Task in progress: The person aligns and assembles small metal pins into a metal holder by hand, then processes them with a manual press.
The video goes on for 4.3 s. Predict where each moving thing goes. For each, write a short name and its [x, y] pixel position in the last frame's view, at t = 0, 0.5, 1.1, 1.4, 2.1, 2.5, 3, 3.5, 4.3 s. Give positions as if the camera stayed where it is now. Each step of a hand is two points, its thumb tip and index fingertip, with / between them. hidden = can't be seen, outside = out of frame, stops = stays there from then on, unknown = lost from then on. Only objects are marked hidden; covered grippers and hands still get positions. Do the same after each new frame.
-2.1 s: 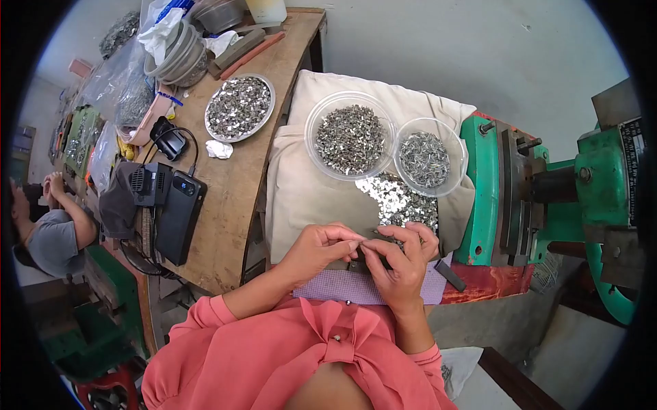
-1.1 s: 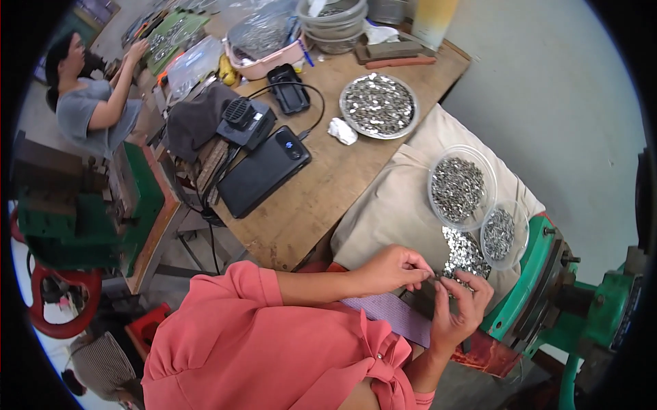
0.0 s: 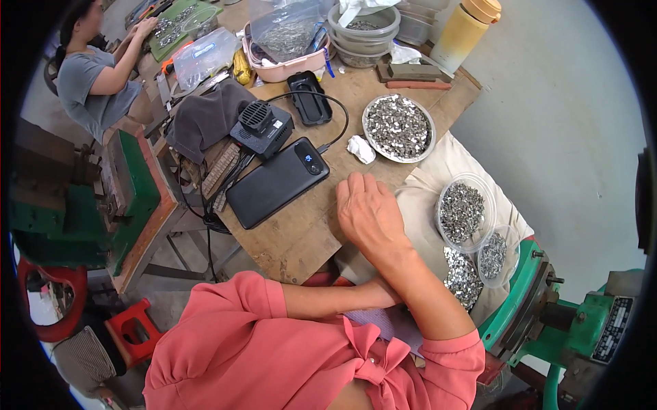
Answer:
left hand: [420, 292]/[425, 283] [426, 293]/[424, 291] [416, 286]/[421, 284] [412, 282]/[416, 279] [409, 287]/[416, 281] [407, 289]/[414, 280] stops
right hand: [347, 200]/[350, 198] [380, 208]/[385, 202] [442, 303]/[448, 295] [431, 298]/[442, 290] [426, 298]/[437, 286] [424, 300]/[435, 288] [421, 299]/[435, 287] stops

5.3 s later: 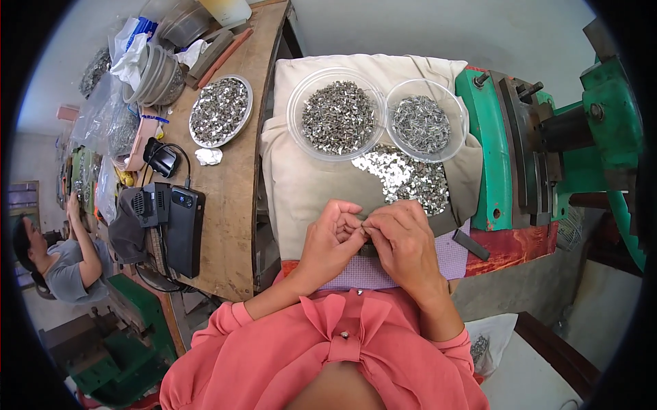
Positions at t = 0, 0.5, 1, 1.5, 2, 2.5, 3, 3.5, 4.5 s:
left hand: [361, 230]/[356, 209] [362, 229]/[356, 209] [361, 229]/[356, 210] [364, 227]/[356, 209] [374, 229]/[369, 211] [378, 223]/[374, 196] [371, 219]/[372, 214] [361, 221]/[362, 211] [351, 248]/[352, 232]
right hand: [373, 230]/[373, 224] [375, 227]/[376, 222] [380, 224]/[383, 219] [376, 227]/[378, 221] [384, 229]/[386, 224] [255, 200]/[255, 191] [322, 169]/[312, 160] [394, 223]/[395, 216] [385, 248]/[390, 242]

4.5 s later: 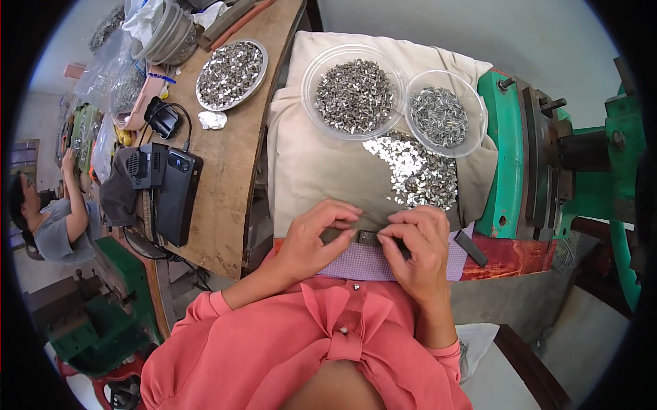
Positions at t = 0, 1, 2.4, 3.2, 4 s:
left hand: [349, 233]/[352, 217] [364, 253]/[365, 232] [353, 254]/[351, 244] [350, 239]/[351, 226] [392, 202]/[392, 195]
right hand: [385, 238]/[391, 233] [395, 210]/[400, 204] [378, 254]/[382, 247] [404, 207]/[408, 200] [395, 234]/[399, 229]

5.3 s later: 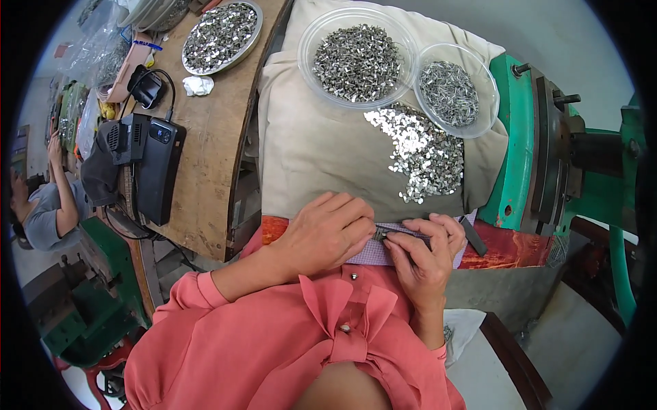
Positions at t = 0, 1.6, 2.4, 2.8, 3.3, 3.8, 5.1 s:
left hand: [366, 237]/[365, 230] [352, 242]/[352, 226] [368, 239]/[367, 229] [365, 248]/[367, 226] [369, 245]/[375, 226] [354, 246]/[360, 227] [365, 242]/[363, 232]
right hand: [388, 245]/[394, 239] [402, 207]/[402, 201] [410, 222]/[415, 215] [412, 205]/[416, 200] [398, 242]/[404, 235] [407, 200]/[413, 195] [393, 242]/[397, 237]

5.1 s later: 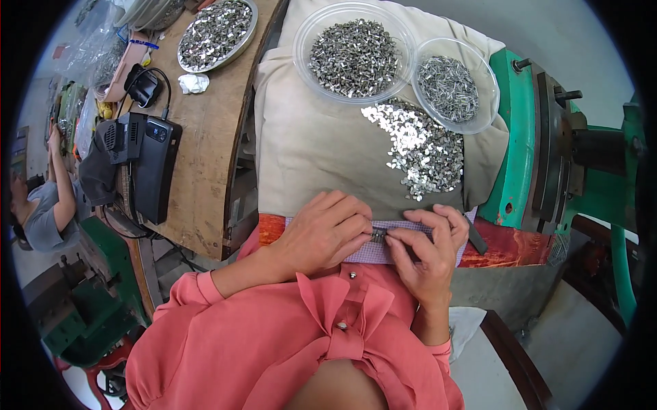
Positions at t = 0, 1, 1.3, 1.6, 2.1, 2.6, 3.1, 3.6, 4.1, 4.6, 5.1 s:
metal holder strip with rows of links: [378, 236] [382, 237] [383, 237] [381, 238] [380, 236] [387, 237] [386, 237] [372, 236] [360, 233] [363, 233] [370, 220]
left hand: [364, 240]/[362, 230] [365, 247]/[371, 235] [365, 247]/[372, 239] [366, 245]/[372, 234] [366, 246]/[372, 232] [371, 247]/[378, 236] [372, 248]/[377, 239] [352, 245]/[355, 226] [321, 238]/[318, 218] [322, 236]/[323, 219] [331, 226]/[335, 204]
right hand: [392, 241]/[397, 236] [413, 210]/[419, 207] [400, 242]/[403, 236] [397, 243]/[400, 238] [422, 205]/[427, 200] [414, 215]/[420, 210] [415, 216]/[417, 210] [403, 241]/[410, 237] [396, 249]/[401, 243] [393, 252]/[402, 236] [404, 238]/[412, 225]

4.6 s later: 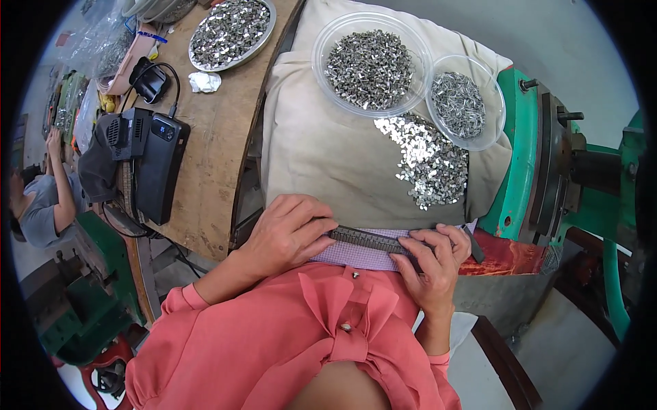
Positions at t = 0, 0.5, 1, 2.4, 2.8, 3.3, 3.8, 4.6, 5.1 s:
metal holder strip with rows of links: [368, 240] [375, 228] [375, 229] [375, 227] [376, 227] [374, 231] [375, 232] [372, 231] [356, 227]
left hand: [327, 242]/[330, 225] [336, 232]/[341, 211] [335, 234]/[340, 214] unknown
right hand: [394, 258]/[405, 244] [405, 245]/[415, 233] [406, 247]/[416, 237] [406, 244]/[415, 235] [406, 244]/[415, 233] [402, 251]/[413, 238] [409, 252]/[418, 243] [403, 250]/[406, 244] [373, 238]/[376, 234]

